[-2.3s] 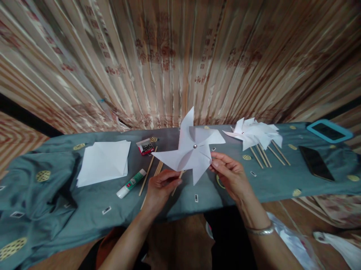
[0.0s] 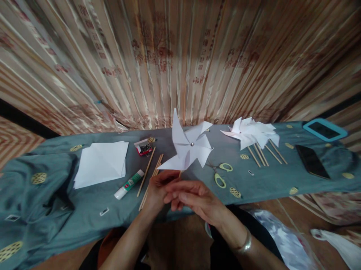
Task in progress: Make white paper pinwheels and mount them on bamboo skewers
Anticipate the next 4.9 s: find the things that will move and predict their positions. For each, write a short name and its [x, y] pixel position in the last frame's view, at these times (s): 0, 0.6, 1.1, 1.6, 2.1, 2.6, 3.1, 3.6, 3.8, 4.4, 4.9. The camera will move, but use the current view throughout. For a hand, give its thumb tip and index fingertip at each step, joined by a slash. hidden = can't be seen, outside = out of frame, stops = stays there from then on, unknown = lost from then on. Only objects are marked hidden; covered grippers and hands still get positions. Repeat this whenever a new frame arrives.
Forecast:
white paper pinwheel on a bamboo skewer: [191, 146] [181, 136] [201, 128] [246, 120] [240, 132] [236, 135] stops
left hand: [180, 180]/[180, 177] [186, 174]/[181, 168] [191, 176]/[187, 167] [178, 184]/[176, 174] [177, 190]/[175, 179] [189, 203]/[190, 192] [189, 206]/[193, 205] [164, 201]/[170, 194] [153, 205]/[159, 195] [150, 210]/[158, 199] [153, 211]/[161, 201]
right hand: [181, 192]/[170, 188] [183, 187]/[183, 188] [196, 178]/[195, 179] [248, 154]/[247, 153] [250, 159]/[251, 160] [247, 158]/[250, 161] [192, 167]/[190, 165] [118, 174]/[119, 171] [106, 185]/[105, 164] [108, 183]/[108, 166] [108, 172]/[108, 170]

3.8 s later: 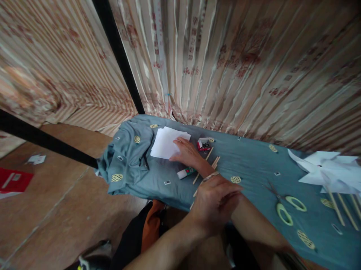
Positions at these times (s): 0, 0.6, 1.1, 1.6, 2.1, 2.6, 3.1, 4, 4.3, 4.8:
square sheet of white paper: [171, 143] [171, 143] [173, 139] [174, 137] [171, 144] [171, 144] [174, 138] [261, 136] [248, 173] [250, 192]
left hand: [243, 197]/[245, 190] [243, 199]/[247, 194] [246, 201]/[249, 197] [244, 202]/[248, 197] [244, 202]/[248, 198] [245, 203]/[250, 199] [246, 204]/[252, 203] [232, 186]/[235, 183] [224, 186]/[225, 160] [234, 200]/[239, 200]
right hand: [171, 160]/[173, 143] [171, 159]/[173, 145] [174, 150]/[173, 148] [176, 146]/[177, 150] [173, 157]/[174, 155] [174, 159]/[173, 153] [178, 149]/[175, 152] [281, 156]/[280, 155] [266, 201]/[256, 194] [266, 220]/[261, 207]

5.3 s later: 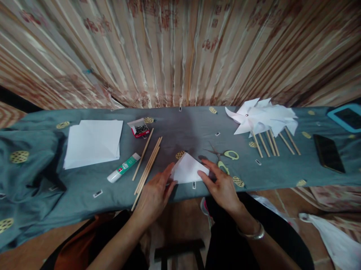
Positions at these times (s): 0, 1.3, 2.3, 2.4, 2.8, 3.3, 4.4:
square sheet of white paper: [188, 170] [186, 169] [190, 172] [190, 172] [188, 173] [188, 172] [200, 166]
left hand: [173, 182]/[173, 165] [190, 199]/[193, 179] [172, 204]/[177, 184] [168, 205]/[173, 185] [173, 208]/[177, 187] [168, 205]/[176, 189] [187, 192]/[194, 175]
right hand: [200, 172]/[201, 161] [198, 171]/[198, 162] [214, 176]/[214, 162] [218, 176]/[216, 163] [210, 184]/[202, 170] [206, 193]/[199, 182] [214, 181]/[208, 173]

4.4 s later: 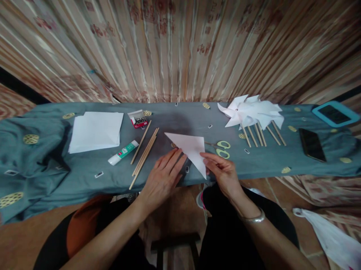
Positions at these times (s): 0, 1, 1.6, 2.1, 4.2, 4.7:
square sheet of white paper: [191, 149] [177, 156] [176, 157] [185, 163] [190, 161] [186, 162]
left hand: [179, 173]/[185, 157] [173, 180]/[181, 168] [172, 182]/[177, 169] [172, 179]/[176, 166] [175, 161]/[182, 162] [171, 169]/[181, 164]
right hand: [202, 162]/[198, 156] [180, 155]/[178, 157] [180, 148]/[179, 151] [197, 152]/[194, 153] [203, 166]/[194, 154] [197, 169]/[192, 162]

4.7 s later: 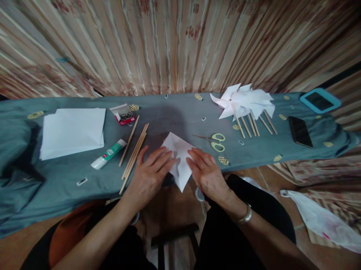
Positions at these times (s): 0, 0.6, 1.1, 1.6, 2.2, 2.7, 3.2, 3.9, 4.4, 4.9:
square sheet of white paper: [180, 159] [173, 163] [167, 158] [165, 157] [165, 155] stops
left hand: [165, 169]/[175, 162] [162, 181]/[169, 176] [159, 170]/[161, 168] [156, 166]/[155, 152] [170, 177]/[175, 161] [171, 177]/[174, 160] [173, 178]/[173, 158] stops
right hand: [192, 166]/[186, 159] [188, 177]/[180, 174] [179, 158]/[178, 161] [176, 152]/[176, 153] [176, 150]/[177, 153] [176, 150]/[177, 153] [176, 150]/[177, 153] [176, 150]/[178, 153] [174, 151]/[179, 142] [174, 163]/[187, 139]

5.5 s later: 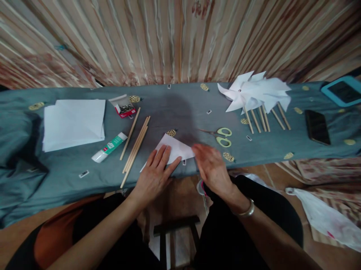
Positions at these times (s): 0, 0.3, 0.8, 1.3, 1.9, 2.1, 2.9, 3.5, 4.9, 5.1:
square sheet of white paper: [172, 150] [172, 150] [167, 154] [167, 154] [171, 142] [171, 138] [149, 101] [153, 101] [155, 112] [131, 102]
scissors with pale green handles: [218, 135] [218, 135] [218, 135] [218, 135] [218, 135] [216, 135] [209, 137] [197, 123] [197, 121] [184, 140]
left hand: [170, 176]/[180, 158] [163, 179]/[172, 160] [143, 192]/[147, 172] [146, 193]/[143, 174] [129, 155]/[136, 144] [154, 156]/[158, 158] [130, 117]/[138, 123] [134, 116]/[138, 120] [143, 118]/[138, 110] [120, 110]/[114, 102]
right hand: [197, 160]/[189, 147] [189, 168]/[178, 159] [189, 166]/[180, 159] [182, 158]/[181, 148] [198, 145]/[199, 143] [198, 141]/[200, 139] [216, 143]/[209, 134] [200, 127]/[197, 121] [189, 121]/[189, 121] [184, 141]/[175, 140]

